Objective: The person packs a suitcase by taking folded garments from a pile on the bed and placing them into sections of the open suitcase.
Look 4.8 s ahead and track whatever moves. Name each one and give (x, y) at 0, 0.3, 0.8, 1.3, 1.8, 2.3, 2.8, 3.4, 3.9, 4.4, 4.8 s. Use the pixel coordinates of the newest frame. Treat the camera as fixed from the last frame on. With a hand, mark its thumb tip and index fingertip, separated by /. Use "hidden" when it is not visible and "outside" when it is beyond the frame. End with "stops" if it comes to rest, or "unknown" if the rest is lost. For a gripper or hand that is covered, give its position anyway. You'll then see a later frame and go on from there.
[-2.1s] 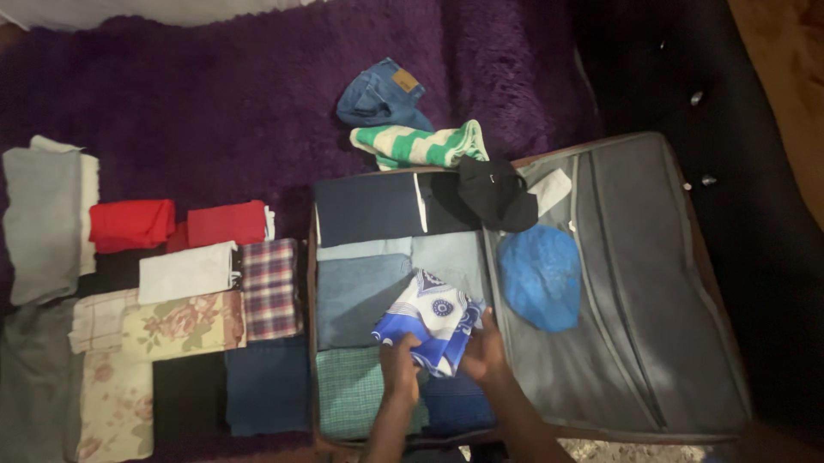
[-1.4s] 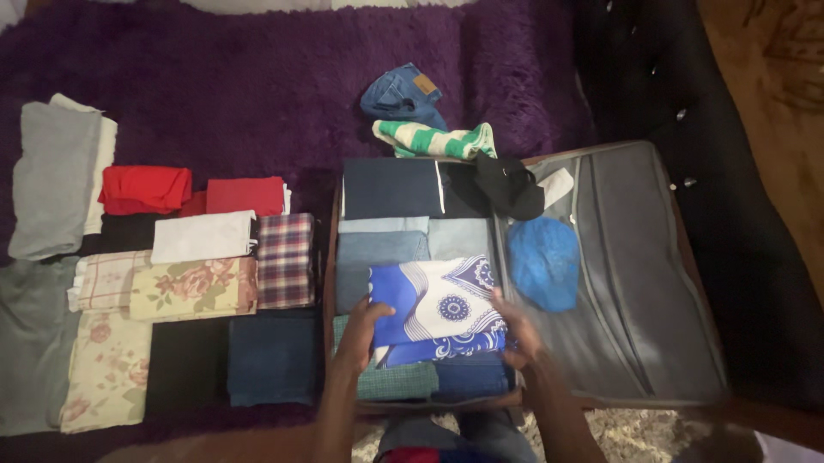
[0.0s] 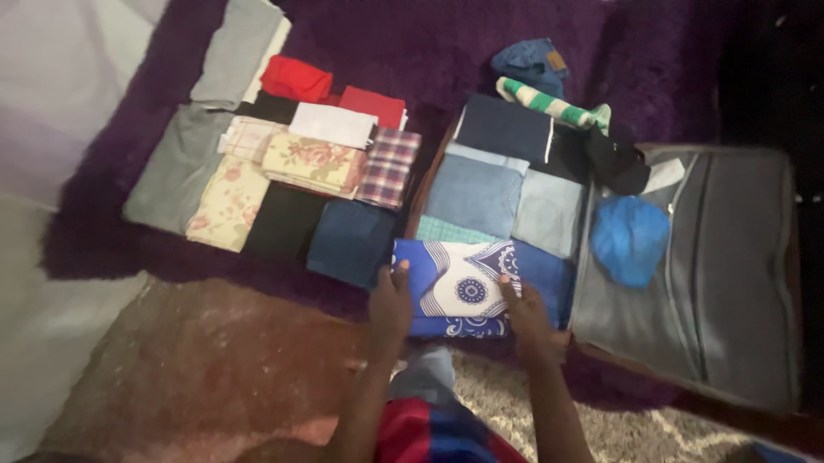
blue and white patterned cloth: (456, 288) (427, 286) (348, 235) (312, 223) (264, 194) (234, 139) (275, 78) (283, 99) (276, 90) (275, 98) (275, 98)
left hand: (405, 263)/(395, 269) (368, 266)/(361, 274) (268, 208)/(279, 211) (231, 195)/(243, 206) (187, 163)/(192, 173) (168, 94)/(171, 102) (222, 45)/(223, 48) (240, 70)/(239, 75) (248, 68)/(239, 48) (236, 80)/(231, 66) (230, 111)/(225, 93)
right hand: (505, 278)/(498, 283) (466, 271)/(459, 276) (373, 217)/(367, 224) (327, 202)/(327, 209) (303, 179)/(297, 169) (257, 129)/(260, 128) (281, 80)/(283, 77) (283, 97)/(304, 76) (256, 83)/(276, 70) (255, 90)/(282, 87) (258, 137)/(282, 134)

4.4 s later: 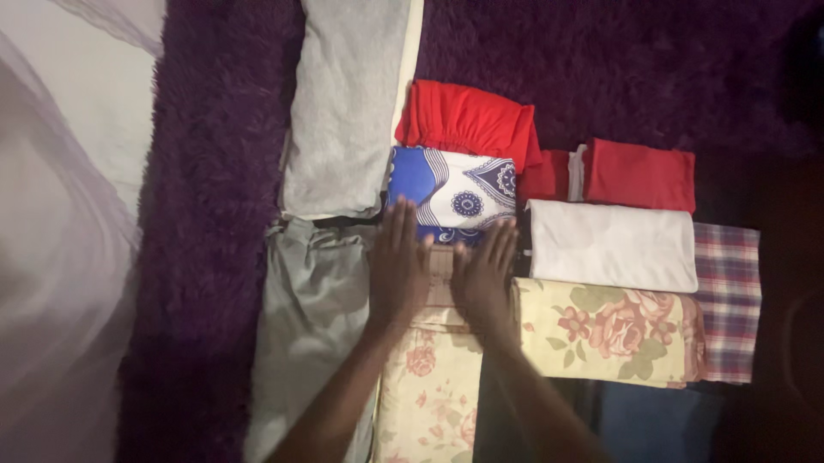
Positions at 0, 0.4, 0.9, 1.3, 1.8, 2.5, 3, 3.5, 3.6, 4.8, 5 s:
left hand: (428, 238)/(406, 206) (426, 296)/(406, 262) outside/(470, 419) outside outside outside outside outside outside outside outside
right hand: (459, 242)/(503, 220) (462, 311)/(492, 286) outside/(677, 451) outside outside outside outside outside outside outside outside

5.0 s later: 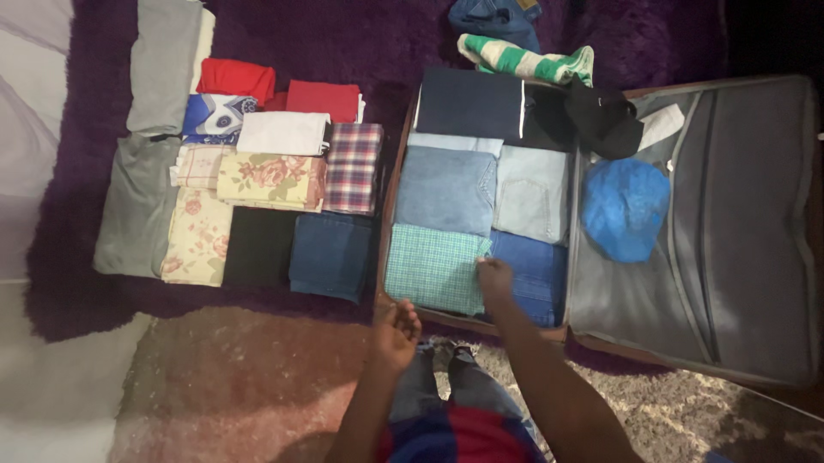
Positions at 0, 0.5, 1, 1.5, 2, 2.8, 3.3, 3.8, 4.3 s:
green checked cloth: (438, 268) (435, 265) (431, 265) (442, 279) (464, 293) (434, 359) (319, 378) (247, 378) (226, 315)
left hand: (394, 304)/(405, 302) (398, 303)/(406, 303) (415, 277)/(427, 271) (429, 292)/(434, 281) (458, 311)/(461, 293) (367, 336)/(376, 329) (228, 361)/(265, 355) (153, 391)/(189, 374) (155, 365)/(193, 341)
right hand: (475, 254)/(475, 264) (453, 272)/(460, 284) (451, 268)/(450, 271) (530, 280)/(484, 288) (500, 287)/(491, 279) (472, 306)/(461, 319) (347, 321)/(348, 329) (275, 324)/(284, 324) (281, 307)/(235, 314)

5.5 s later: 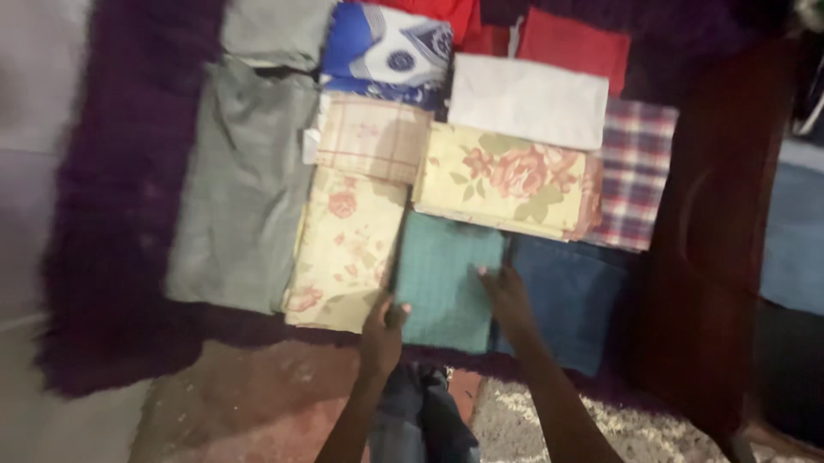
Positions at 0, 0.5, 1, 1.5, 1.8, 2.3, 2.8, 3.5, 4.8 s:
left hand: (413, 305)/(397, 295) (421, 294)/(389, 268) (430, 291)/(427, 258) (431, 294)/(427, 259) (430, 316)/(427, 277) (486, 359)/(531, 349) outside outside outside/(806, 176)
right hand: (481, 271)/(485, 270) (461, 282)/(488, 253) (435, 297)/(452, 264) (435, 311)/(453, 270) (445, 350)/(468, 306) (711, 450)/(667, 405) outside outside outside

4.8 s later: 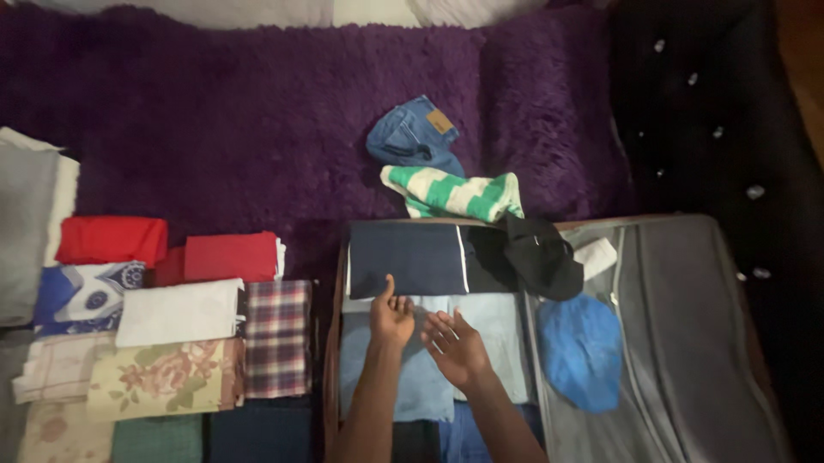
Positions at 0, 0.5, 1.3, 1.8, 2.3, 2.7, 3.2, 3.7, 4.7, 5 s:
navy garment with white trim: (407, 258) (410, 253) (434, 337) (458, 396) (474, 429) (482, 452) (475, 442) (448, 462) (291, 325) (286, 322)
left hand: (385, 275)/(388, 289) (390, 258)/(387, 257) (393, 366)/(383, 338) (368, 407)/(349, 353) (380, 439)/(382, 403) outside/(401, 459) outside/(388, 450) outside (243, 363)/(226, 380) (244, 355)/(232, 370)
right hand: (458, 310)/(441, 315) (467, 265)/(454, 261) (498, 333)/(481, 332) (526, 379)/(514, 377) (537, 396)/(519, 386) (540, 408)/(526, 395) (535, 409)/(518, 401) (484, 426)/(478, 420) (265, 267)/(287, 262) (256, 264)/(270, 257)

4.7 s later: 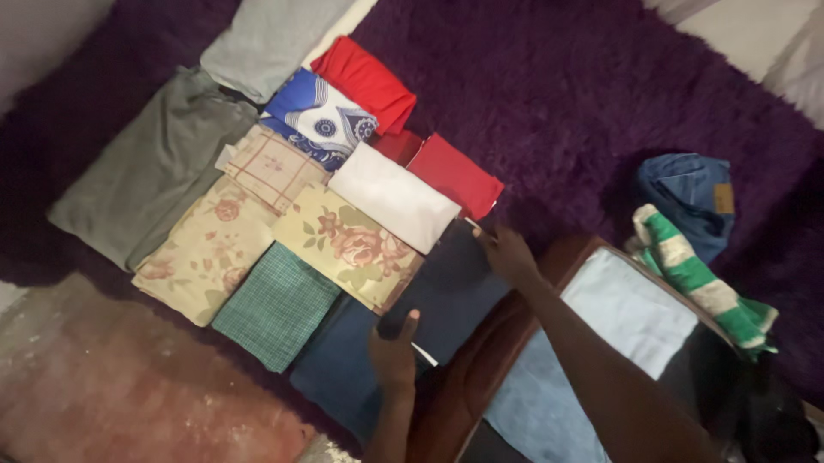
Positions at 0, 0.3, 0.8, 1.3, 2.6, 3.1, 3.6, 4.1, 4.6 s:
navy garment with white trim: (449, 292) (443, 284) (447, 276) (447, 272) (434, 265) stops
folded faded blue jeans: (543, 405) (543, 405) (543, 405) (543, 405) (543, 405) (543, 405) (544, 400) (559, 415) (564, 442)
left hand: (418, 312)/(387, 309) (414, 300)/(390, 298) (411, 293)/(404, 295) (401, 289)/(397, 288) (479, 425)/(488, 426) (489, 424)/(491, 426) (508, 415)/(506, 417) (528, 427)/(523, 416) (543, 441)/(536, 421)
right hand: (476, 232)/(491, 238) (467, 221)/(477, 219) (435, 284)/(467, 249) (421, 304)/(433, 267) outside outside (566, 455)/(558, 456) outside/(571, 449) outside

